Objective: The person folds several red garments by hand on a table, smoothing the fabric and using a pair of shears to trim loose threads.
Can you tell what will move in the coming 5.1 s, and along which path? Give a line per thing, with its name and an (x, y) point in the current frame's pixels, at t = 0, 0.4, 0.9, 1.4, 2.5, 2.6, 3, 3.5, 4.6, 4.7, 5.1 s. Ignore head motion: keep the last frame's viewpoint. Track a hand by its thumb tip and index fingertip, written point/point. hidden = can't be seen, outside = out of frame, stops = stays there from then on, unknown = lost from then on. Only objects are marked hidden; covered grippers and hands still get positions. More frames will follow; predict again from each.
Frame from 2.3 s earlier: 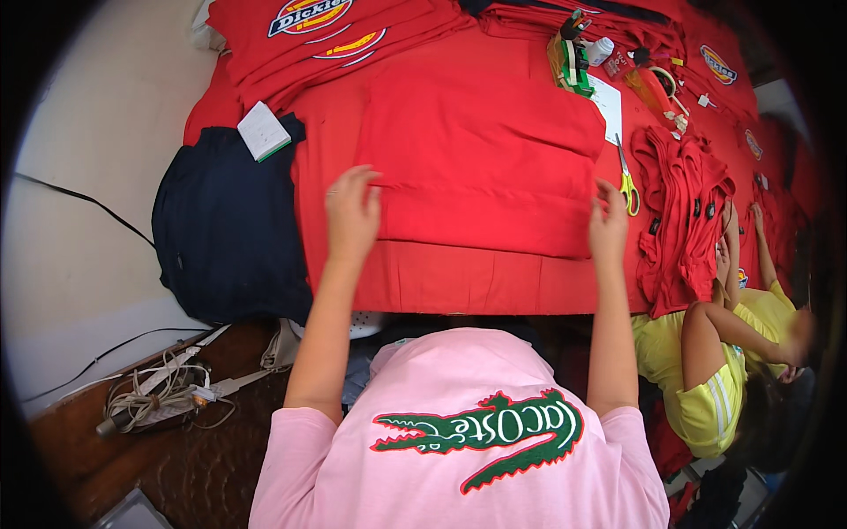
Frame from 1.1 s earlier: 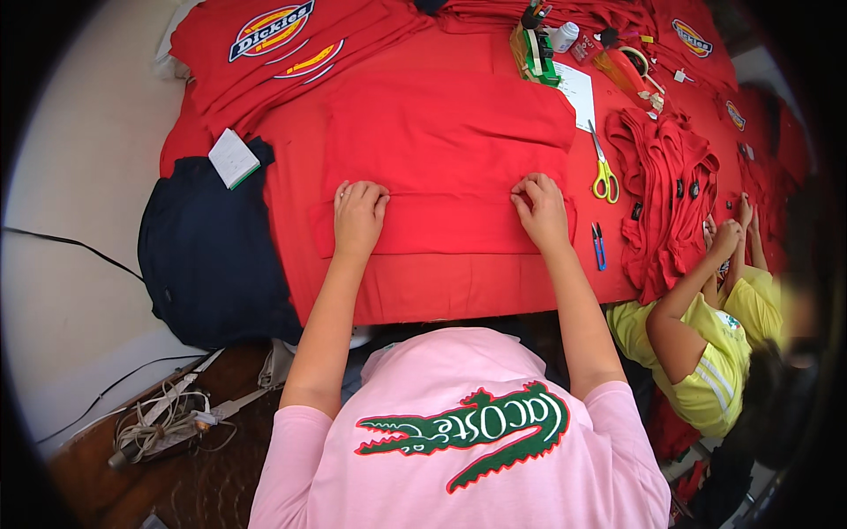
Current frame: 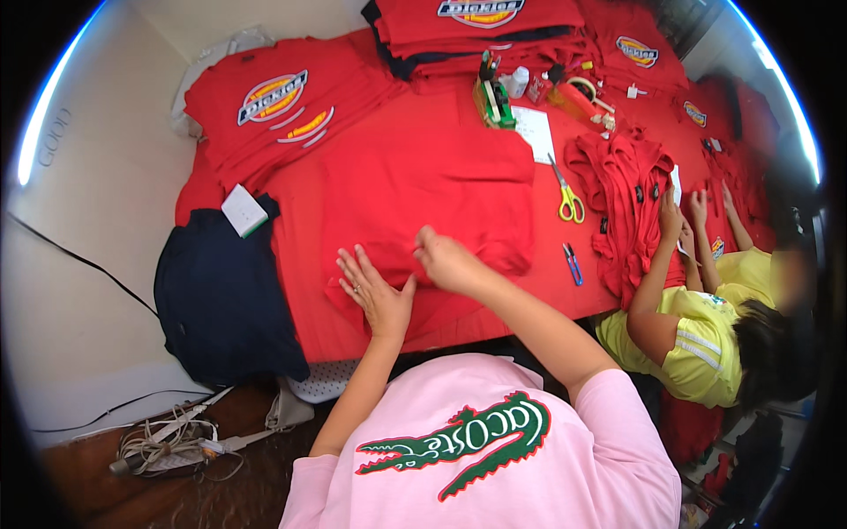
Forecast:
red sleeveless Dickies shirt: (430, 212) (441, 240) (428, 213) (452, 284) (299, 113) hidden (356, 211) (376, 200) (395, 223) (393, 232) (394, 245)
left hand: (406, 274)/(360, 246) (351, 266)/(344, 246) (333, 219)/(390, 168) (475, 263)/(480, 254) unknown
right hand: (418, 254)/(422, 244) (591, 190)/(556, 119) (472, 235)/(463, 210) (574, 275)/(451, 230) unknown

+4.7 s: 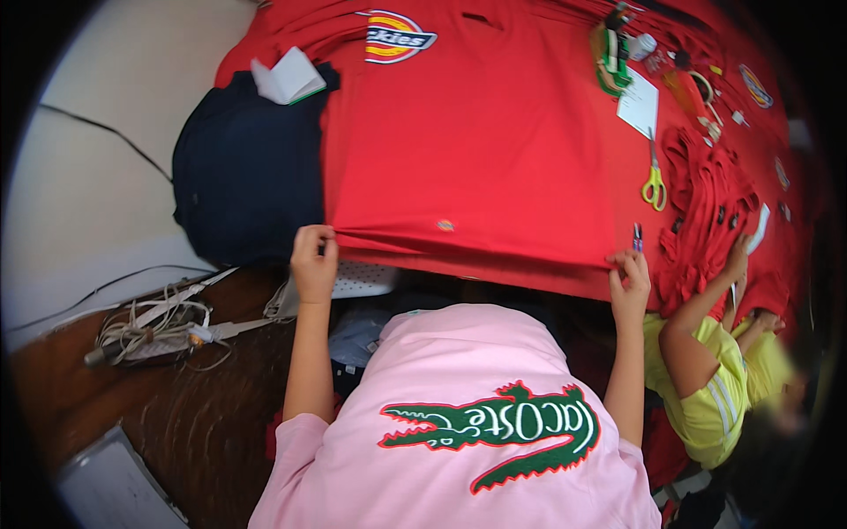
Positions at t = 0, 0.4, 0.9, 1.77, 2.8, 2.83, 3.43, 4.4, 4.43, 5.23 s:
red sleeveless Dickies shirt: (470, 139) (462, 153) (459, 173) (470, 158) (476, 194) (476, 195) (486, 187) (487, 185) (476, 183) (604, 241)
left hand: (332, 237)/(331, 234) (350, 218)/(339, 209) (381, 241)/(371, 218) (364, 197)/(365, 178) (424, 215)/(417, 180) (423, 213)/(417, 181) (477, 98)/(464, 80) (359, 179)/(333, 169) (363, 186)/(337, 175) (445, 304)/(469, 263)
right hand: (616, 272)/(613, 260) (599, 237)/(609, 227) (595, 248)/(604, 233) (588, 229)/(593, 217) (590, 226)/(602, 203) (594, 224)/(603, 204) (535, 100)/(543, 103) (523, 165)/(525, 163) (503, 173)/(505, 167) (750, 267)/(735, 244)

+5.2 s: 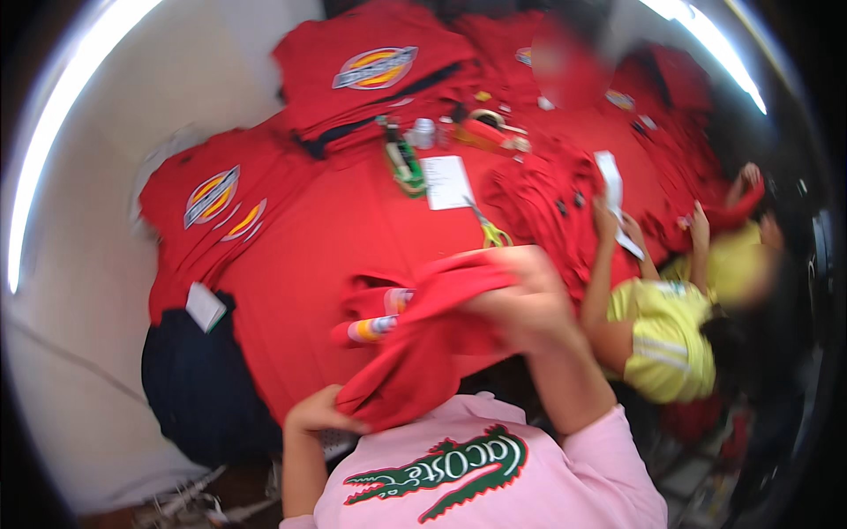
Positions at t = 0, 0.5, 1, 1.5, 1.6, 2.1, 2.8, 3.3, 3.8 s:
red sleeveless Dickies shirt: (417, 337) (257, 230) (376, 303) (372, 319) (382, 324) (382, 314) (392, 327) (384, 322) (388, 309)
left hand: (365, 434)/(375, 397) (134, 439)/(109, 418) (361, 435)/(352, 412) (326, 427)/(316, 424) (334, 452)/(327, 451) (320, 370)/(312, 378) (348, 308)/(335, 290) (348, 273)/(344, 255) (371, 250)/(370, 238)
right hand: (463, 292)/(444, 288) (436, 162)/(416, 146) (474, 275)/(468, 272) (481, 348)/(476, 348) (513, 358)/(509, 359) (479, 314)/(477, 295) (424, 289)/(414, 263) (388, 257)/(392, 254) (391, 238)/(391, 246)

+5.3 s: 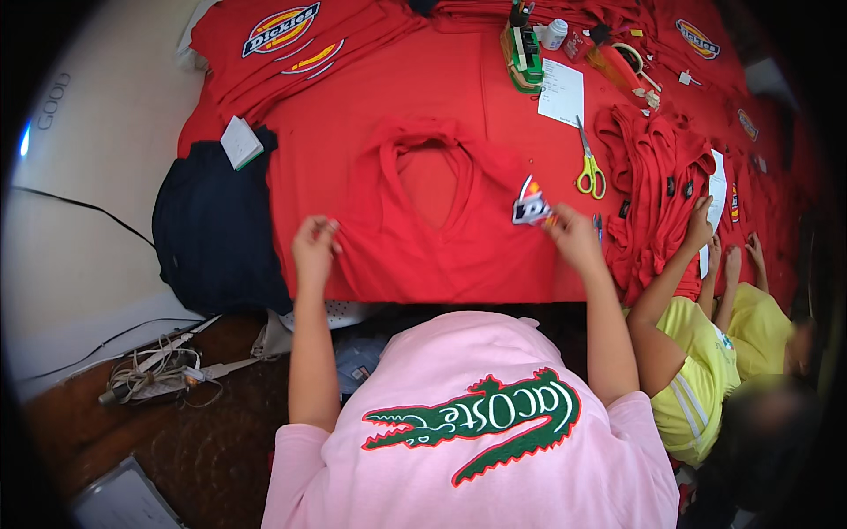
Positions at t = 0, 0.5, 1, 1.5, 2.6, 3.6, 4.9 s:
red sleeveless Dickies shirt: (443, 231) (438, 182) (441, 186) (441, 194) (438, 205) (443, 193) (456, 206)
left hand: (334, 219)/(330, 220) (342, 152)/(329, 131) (385, 265)/(378, 249) (392, 292)/(385, 287) (368, 207)/(359, 180) (341, 220)/(323, 196) (429, 224)/(424, 213)
right hand: (546, 223)/(553, 212) (548, 161)/(555, 141) (540, 262)/(547, 245) (559, 296)/(558, 288) unknown

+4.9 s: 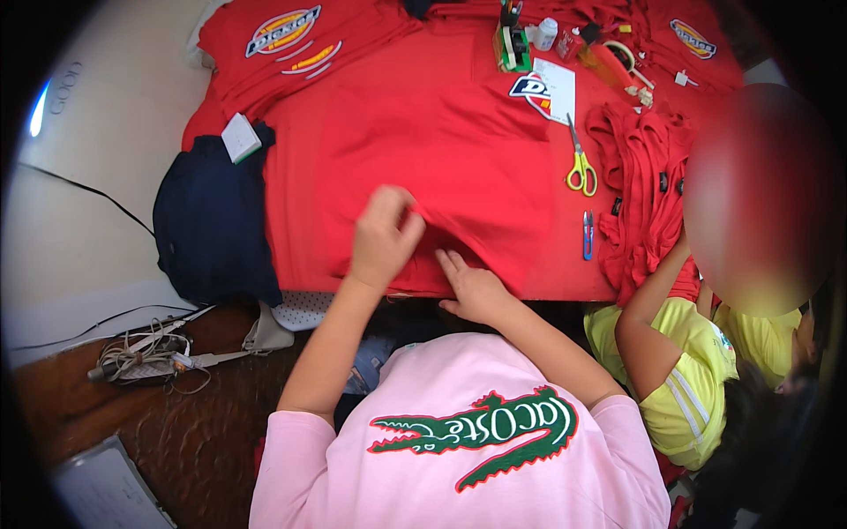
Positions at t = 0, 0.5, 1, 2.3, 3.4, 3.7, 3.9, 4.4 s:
red sleeveless Dickies shirt: (443, 198) (290, 137) (288, 149) (434, 216) (412, 207) (421, 198) stops
left hand: (414, 212)/(409, 201) (39, 211)/(48, 226) (67, 121)/(79, 105) (318, 320)/(311, 308) (364, 306)/(360, 290) (394, 254)/(377, 217) (373, 230)/(361, 199) (368, 127)/(367, 133)
right hand: (450, 306)/(445, 252) (679, 127)/(700, 127) unknown

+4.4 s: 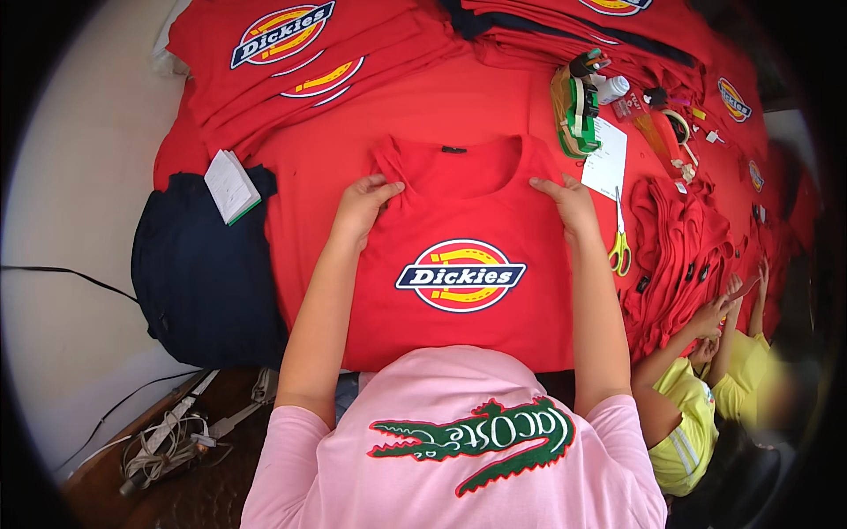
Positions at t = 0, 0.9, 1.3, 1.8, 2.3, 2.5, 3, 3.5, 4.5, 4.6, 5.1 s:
red sleeveless Dickies shirt: (461, 264) (480, 282) (450, 279) (457, 260) (456, 250) stops
blue thread snips: (613, 308) (613, 308) (613, 308) hidden hidden hidden hidden (615, 311) (472, 155) (502, 163) (608, 274)
left hand: (399, 181)/(393, 181) (356, 244)/(394, 242) (342, 197)/(379, 196) (263, 148)/(290, 134) (322, 110)/(332, 107) (340, 122)/(348, 128) (451, 149)/(452, 141) (433, 129)/(434, 132) (454, 133)/(453, 126) (436, 147)/(438, 143) (307, 388)/(298, 382)
right hand: (536, 175)/(537, 174) (625, 185)/(605, 182) (538, 185)/(534, 195) (617, 141)/(605, 126) (609, 135)/(601, 121) (572, 142)/(577, 128) (601, 293)/(614, 277) (606, 309)/(621, 300) (467, 163)/(466, 171) (498, 171)/(496, 177) (603, 268)/(613, 263)

